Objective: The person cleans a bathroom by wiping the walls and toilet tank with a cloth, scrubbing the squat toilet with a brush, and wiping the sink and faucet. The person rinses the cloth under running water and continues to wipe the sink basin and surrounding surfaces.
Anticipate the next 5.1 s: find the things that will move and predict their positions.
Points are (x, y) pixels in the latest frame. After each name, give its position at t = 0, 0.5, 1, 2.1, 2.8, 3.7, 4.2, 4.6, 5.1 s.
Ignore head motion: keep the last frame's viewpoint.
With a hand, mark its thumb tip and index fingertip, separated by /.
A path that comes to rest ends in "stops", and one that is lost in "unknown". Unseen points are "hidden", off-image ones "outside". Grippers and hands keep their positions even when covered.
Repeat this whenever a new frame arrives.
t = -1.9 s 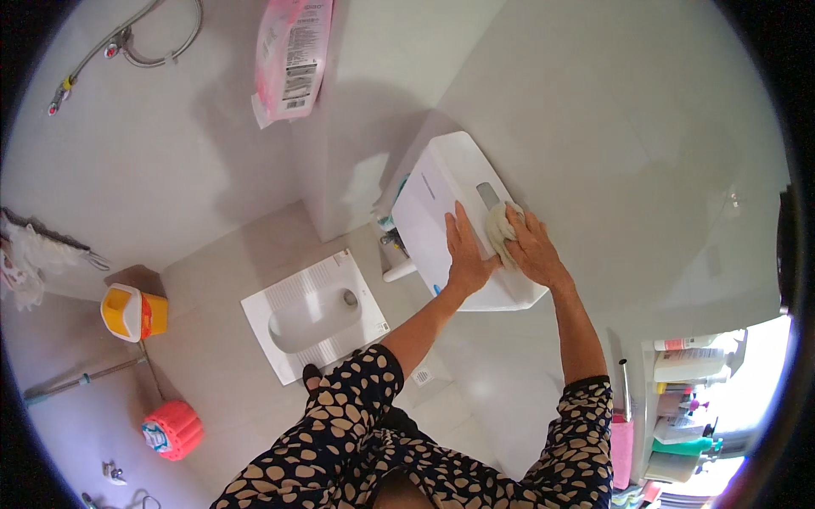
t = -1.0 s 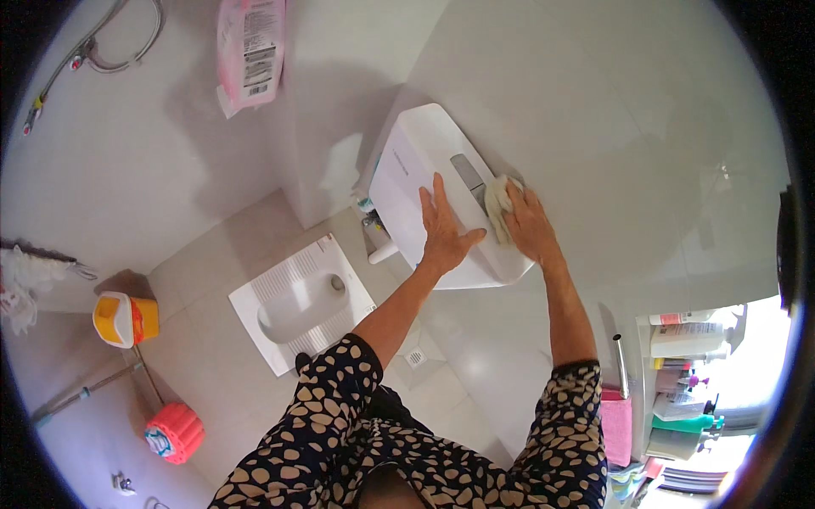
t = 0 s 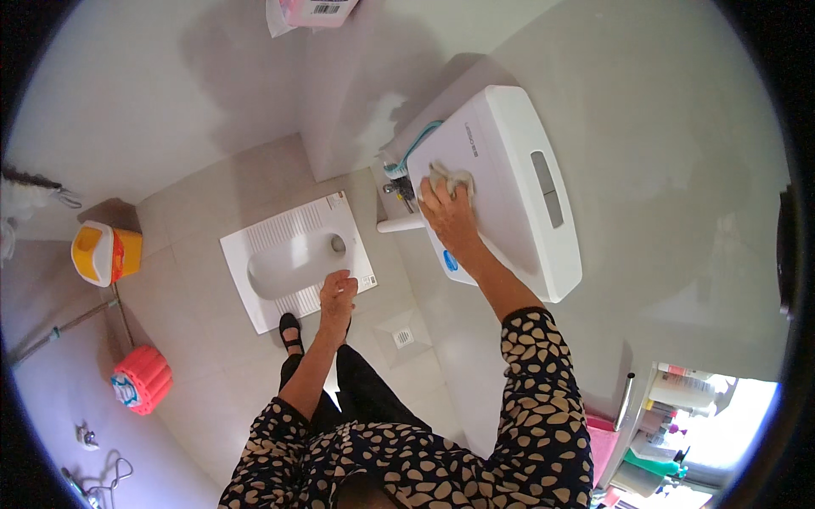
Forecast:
cream wiping cloth: (452, 182) (505, 262) (744, 272) (654, 289) (605, 70) (598, 175) (641, 40) (531, 44) (571, 122)
left hand: (355, 282)/(349, 273) (349, 284)/(344, 275) (337, 288)/(331, 275) (391, 296)/(385, 285) (378, 292)/(371, 282) (370, 155)/(362, 136) outside outside outside
right hand: (432, 210)/(427, 193) (490, 283)/(478, 269) (721, 256)/(748, 245) (636, 292)/(638, 270) (587, 90)/(572, 56) (578, 196)/(565, 173) (612, 39)/(612, 8) (513, 69)/(507, 58) (553, 149)/(537, 130)

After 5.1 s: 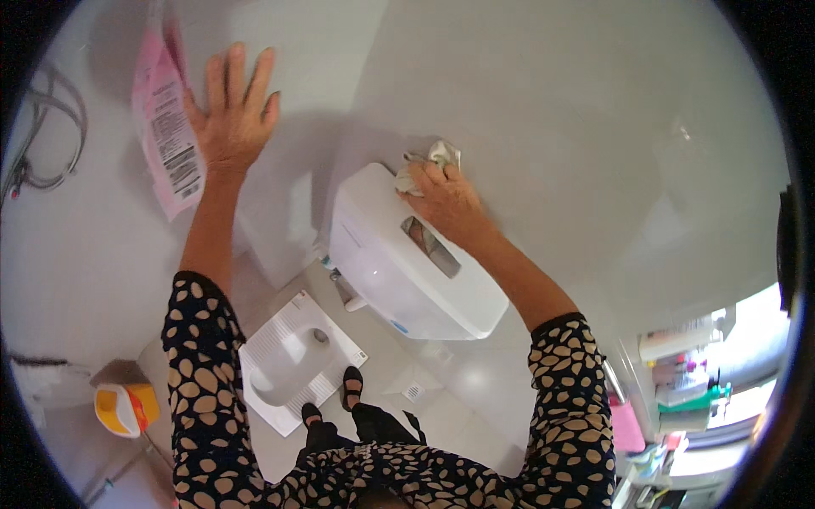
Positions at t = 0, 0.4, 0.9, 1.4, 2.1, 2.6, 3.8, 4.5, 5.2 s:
cream wiping cloth: (430, 165) (547, 248) (664, 263) (659, 291) (551, 311) (591, 292) (562, 364) (552, 352) (567, 355)
left hand: (272, 95)/(270, 56) (268, 100)/(267, 59) (262, 97)/(265, 58) (264, 105)/(267, 57) (243, 162)/(257, 103) (291, 321)/(288, 293) (366, 439)/(357, 424) (387, 463)/(379, 449) (377, 467)/(374, 452)
right hand: (424, 202)/(403, 193) (539, 266)/(518, 251) (643, 272)/(654, 253) (636, 308)/(640, 293) (539, 327)/(529, 311) (573, 301)/(576, 283) (558, 374)/(549, 364) (541, 364)/(534, 354) (555, 364)/(560, 352)

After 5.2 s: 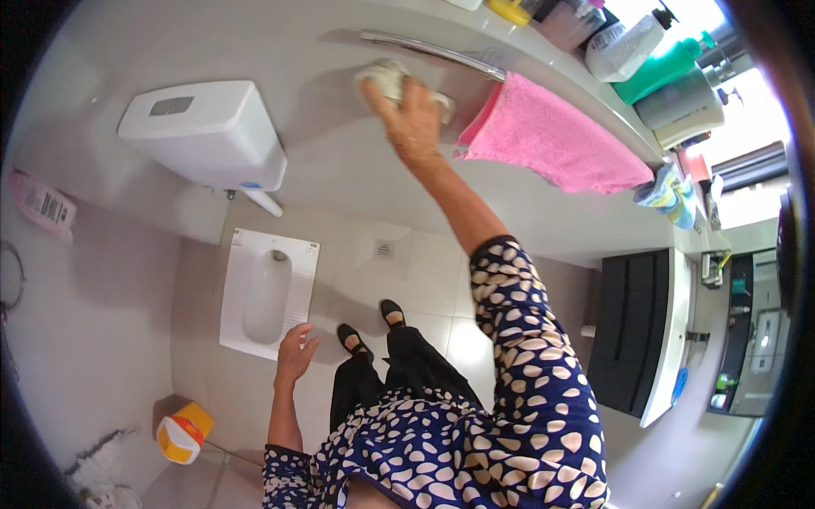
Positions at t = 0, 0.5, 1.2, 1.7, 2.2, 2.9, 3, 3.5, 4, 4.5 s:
cream wiping cloth: (397, 88) (461, 136) (613, 214) (551, 196) (474, 178) (579, 220) (591, 222) (692, 261) (684, 261) (663, 240)
pink towel: (554, 139) (554, 139) (564, 145) (550, 150) (537, 135) (590, 151) stops
blue and yellow striped towel: (669, 195) (669, 195) (669, 195) (669, 195) (669, 195) (669, 195) (669, 195) (671, 196) (669, 213) (668, 209)
left hand: (319, 340)/(311, 326) (325, 316)/(320, 298) (510, 152)/(488, 125) (502, 154)/(490, 154) (454, 151)/(438, 136) (600, 182)/(608, 171) (629, 185)/(634, 171) (649, 180)/(646, 169) (655, 213)/(662, 209) (651, 209)/(667, 198)
right hand: (399, 109)/(374, 88) (464, 154)/(450, 132) (611, 213)/(632, 214) (547, 191)/(563, 195) (474, 177)/(496, 182) (581, 216)/(597, 220) (594, 218)/(608, 221) (704, 269)/(698, 244) (687, 268)/(685, 241) (666, 243)/(675, 240)

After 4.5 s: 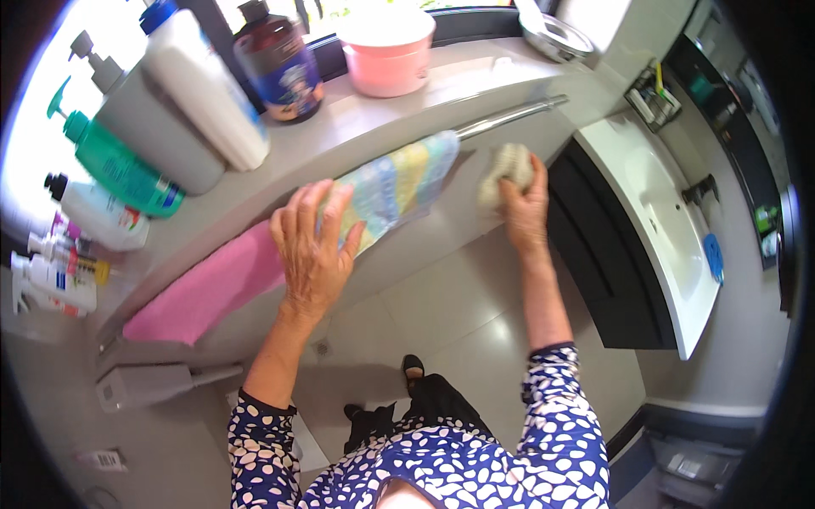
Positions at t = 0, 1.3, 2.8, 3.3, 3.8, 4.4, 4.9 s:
cream wiping cloth: (506, 177) (537, 159) (503, 78) (498, 95) (594, 124) (617, 83) (598, 106)
blue and yellow striped towel: (395, 187) (418, 185) stops
left hand: (360, 224)/(353, 192) (363, 200)/(360, 150) (356, 203)/(339, 152) (357, 201)/(340, 150) (360, 200)/(343, 155) (509, 107)/(502, 66) (495, 100)/(484, 59)
right hand: (512, 180)/(532, 153) (537, 172)/(562, 141) (494, 91)/(493, 66) (493, 106)/(501, 78) (596, 128)/(621, 114) (618, 86)/(635, 80) (600, 103)/(615, 107)

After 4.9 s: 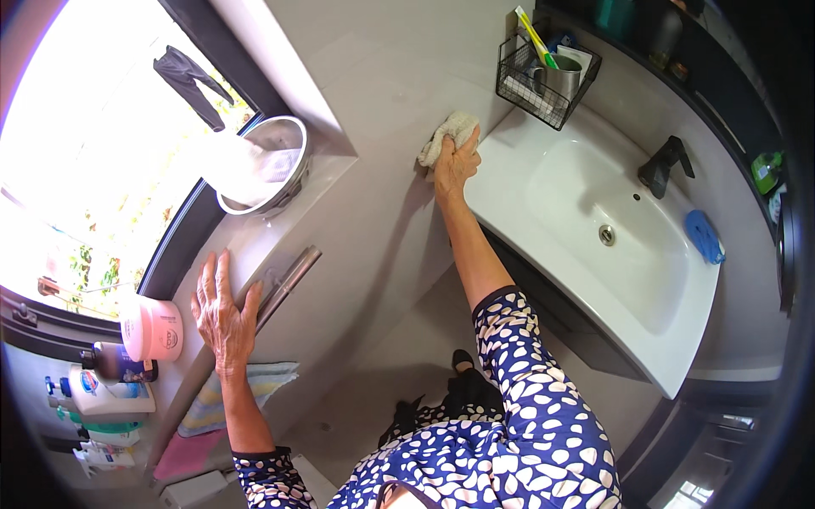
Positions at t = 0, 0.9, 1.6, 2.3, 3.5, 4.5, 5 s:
cream wiping cloth: (446, 140) (473, 102) (409, 134) (469, 163) (666, 351) (668, 359) (604, 472)
left hand: (254, 288)/(223, 254) (244, 298)/(219, 263) (244, 295)/(220, 258) (236, 296)/(217, 258) (403, 316)/(405, 293) (653, 379)/(657, 354) (610, 471)/(607, 461)
right hand: (444, 137)/(477, 123) (467, 101)/(497, 92) (400, 161)/(421, 121) (467, 180)/(470, 153) (660, 352)/(680, 335) (651, 374)/(674, 358) (593, 486)/(611, 476)

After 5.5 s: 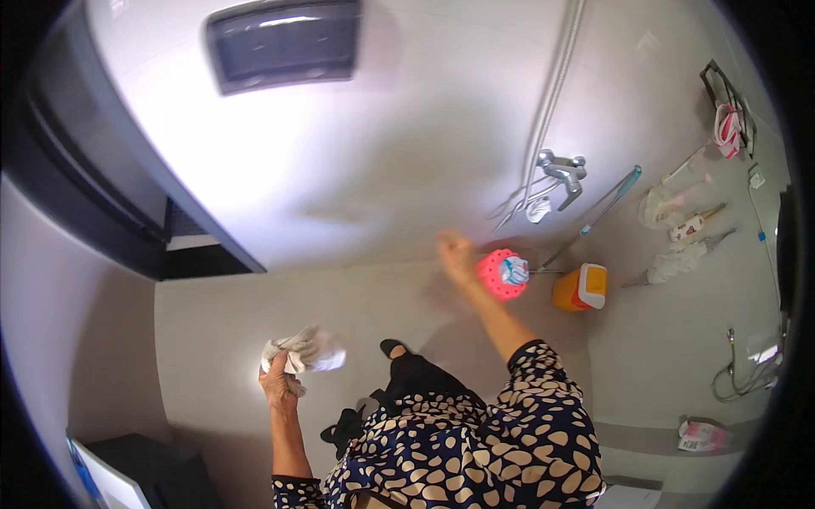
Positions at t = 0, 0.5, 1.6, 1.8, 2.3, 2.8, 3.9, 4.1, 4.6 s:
cream wiping cloth: (301, 354) (362, 305) (412, 329) (379, 362) (260, 433) (145, 482) outside stops
small white cloth: (539, 210) (539, 210) hidden hidden (365, 307) (143, 371) hidden hidden outside
left hand: (282, 353)/(278, 353) (346, 309)/(336, 308) (405, 319)/(388, 330) (374, 351)/(357, 361) (252, 423)/(244, 427) (138, 471)/(137, 474) outside unknown
right hand: (439, 244)/(436, 238) (540, 267)/(539, 267) (511, 229)/(509, 221) (472, 267)/(471, 261) (350, 296)/(353, 289) (136, 357)/(141, 356) unknown

